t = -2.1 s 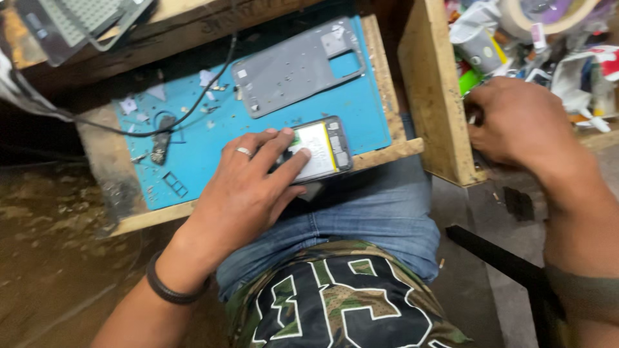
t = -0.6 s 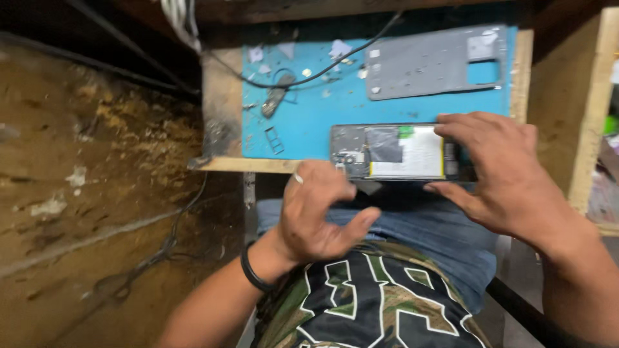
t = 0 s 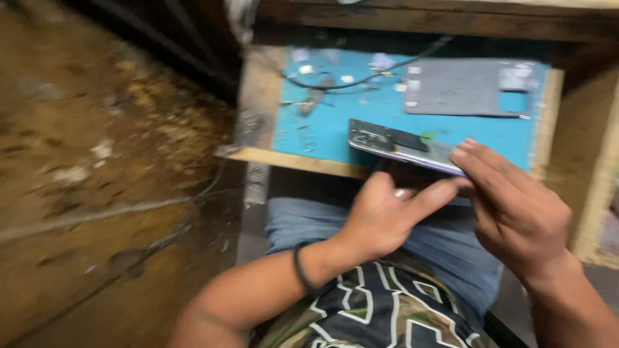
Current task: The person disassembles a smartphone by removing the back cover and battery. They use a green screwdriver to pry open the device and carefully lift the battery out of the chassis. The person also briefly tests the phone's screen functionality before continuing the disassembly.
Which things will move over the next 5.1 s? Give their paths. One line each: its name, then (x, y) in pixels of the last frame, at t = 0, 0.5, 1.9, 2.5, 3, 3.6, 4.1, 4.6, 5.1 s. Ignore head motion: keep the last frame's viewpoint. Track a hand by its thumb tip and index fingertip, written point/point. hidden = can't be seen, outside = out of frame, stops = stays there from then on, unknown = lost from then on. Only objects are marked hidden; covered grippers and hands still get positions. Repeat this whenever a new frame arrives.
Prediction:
smartphone with exposed battery: (414, 151) (365, 137) (370, 135) (371, 134) (387, 135) (416, 124) (433, 151) (435, 162) (434, 163)
gray phone back cover: (468, 88) (463, 92) (464, 102) stops
metal SIM ejector pin: hidden hidden hidden hidden hidden (544, 92) (568, 130) (524, 133) (509, 141)
left hand: (446, 192)/(448, 173) (394, 156)/(383, 119) (399, 161)/(390, 116) (397, 164)/(392, 114) (405, 163)/(396, 126) (431, 170)/(407, 109) (429, 184)/(431, 103) (415, 182)/(445, 125) (414, 170)/(454, 129)
right hand: (458, 172)/(454, 150) (482, 132)/(488, 110) (499, 87)/(489, 76) (493, 87)/(506, 82) (497, 81)/(514, 82) (553, 88)/(554, 85) (558, 133)/(565, 130) (525, 142)/(541, 129) (511, 146)/(523, 132)

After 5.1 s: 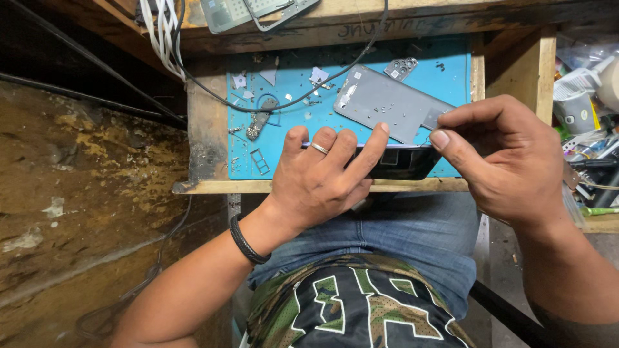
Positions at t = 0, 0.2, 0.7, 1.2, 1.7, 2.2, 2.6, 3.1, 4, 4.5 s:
smartphone with exposed battery: (375, 161) (376, 163) (375, 164) (374, 164) (369, 155) stops
metal SIM ejector pin: (432, 131) (430, 134) (425, 136) (420, 138) (422, 103) (424, 72) stops
left hand: (361, 169)/(384, 127) (364, 178)/(382, 124) (362, 175)/(382, 127) (364, 171)/(383, 124) (364, 184)/(390, 118) (361, 183)/(391, 119) (361, 183)/(388, 114) (361, 182)/(386, 113) (361, 185)/(382, 113) (364, 184)/(379, 122)
right hand: (438, 135)/(448, 120) (438, 137)/(447, 122) (432, 144)/(437, 130) (432, 147)/(436, 132) (426, 73)/(433, 58) (423, 131)/(424, 118) (416, 117)/(418, 107) (411, 124)/(416, 118) (414, 96)/(424, 89) (427, 97)/(446, 88)

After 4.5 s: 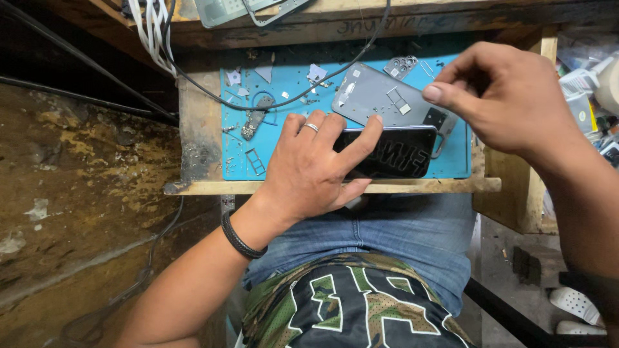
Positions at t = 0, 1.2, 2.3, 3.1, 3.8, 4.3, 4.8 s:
smartphone with exposed battery: (371, 153) (387, 147) (425, 128) (427, 149) (417, 157) (414, 157) (411, 156)
left hand: (365, 183)/(381, 121) (384, 183)/(382, 108) (428, 181)/(389, 98) (383, 177)/(391, 142) (370, 160)/(386, 140) (370, 167)/(390, 151) (368, 163)/(384, 145)
right hand: (429, 94)/(447, 85) (465, 157)/(458, 120) (467, 168)/(439, 186) (434, 169)/(434, 120) (433, 187)/(421, 130) (483, 135)/(414, 131) (420, 186)/(413, 138)

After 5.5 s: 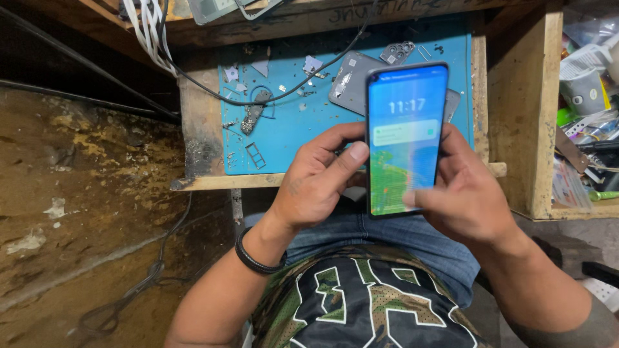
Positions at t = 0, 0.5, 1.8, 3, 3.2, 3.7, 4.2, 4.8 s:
smartphone with exposed battery: (405, 140) (406, 145) (404, 141) (401, 143) (405, 142) (408, 145) (404, 168) (391, 185)
left hand: (358, 148)/(378, 131) (362, 151)/(381, 136) (354, 146)/(377, 131) (351, 145)/(373, 129) (357, 148)/(376, 133) (359, 150)/(379, 131) (362, 170)/(364, 94) (355, 181)/(359, 96)
right hand: (415, 184)/(410, 127) (469, 131)/(402, 122) (435, 189)/(399, 127) (411, 221)/(404, 122) (402, 220)/(408, 122) (400, 224)/(412, 120) (425, 246)/(396, 134) (413, 261)/(384, 146)

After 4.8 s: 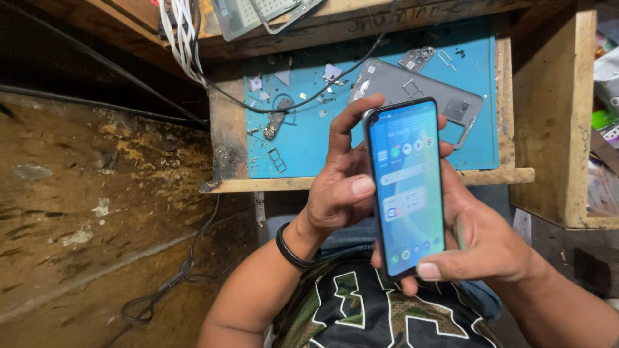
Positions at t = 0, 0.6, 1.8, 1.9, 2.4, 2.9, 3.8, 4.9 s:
smartphone with exposed battery: (406, 189) (401, 188) (400, 189) (398, 189) (396, 191) (394, 192) (394, 191) (405, 178)
left hand: (369, 184)/(375, 102) (365, 185)/(370, 104) (368, 198)/(366, 102) (367, 200)/(365, 104) (365, 189)/(363, 109) (357, 186)/(362, 107) (356, 183)/(365, 99) (360, 174)/(371, 114)
right hand: (428, 264)/(401, 150) (420, 266)/(394, 157) (427, 261)/(389, 158) (428, 260)/(393, 156) (422, 264)/(389, 159) (444, 253)/(388, 155) (422, 280)/(387, 156) (415, 248)/(408, 150)

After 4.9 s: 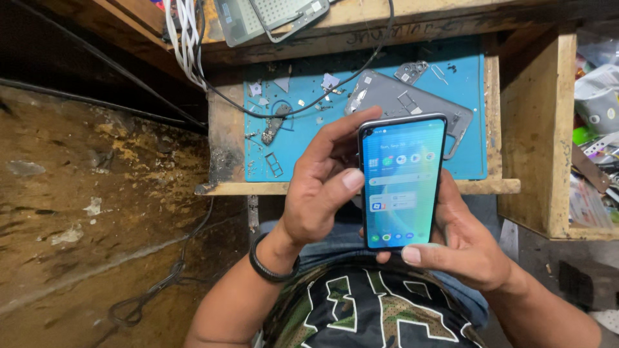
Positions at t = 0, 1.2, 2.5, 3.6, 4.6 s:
smartphone with exposed battery: (400, 183) (388, 172) (411, 162) stops
left hand: (358, 178)/(369, 121) (420, 228)/(356, 133) (419, 222)/(358, 122) (415, 220)/(358, 129) (416, 221)/(360, 128)
right hand: (409, 251)/(403, 156) (426, 189)/(387, 183) (445, 188)/(406, 184) (445, 189)/(407, 180) (445, 191)/(404, 184)

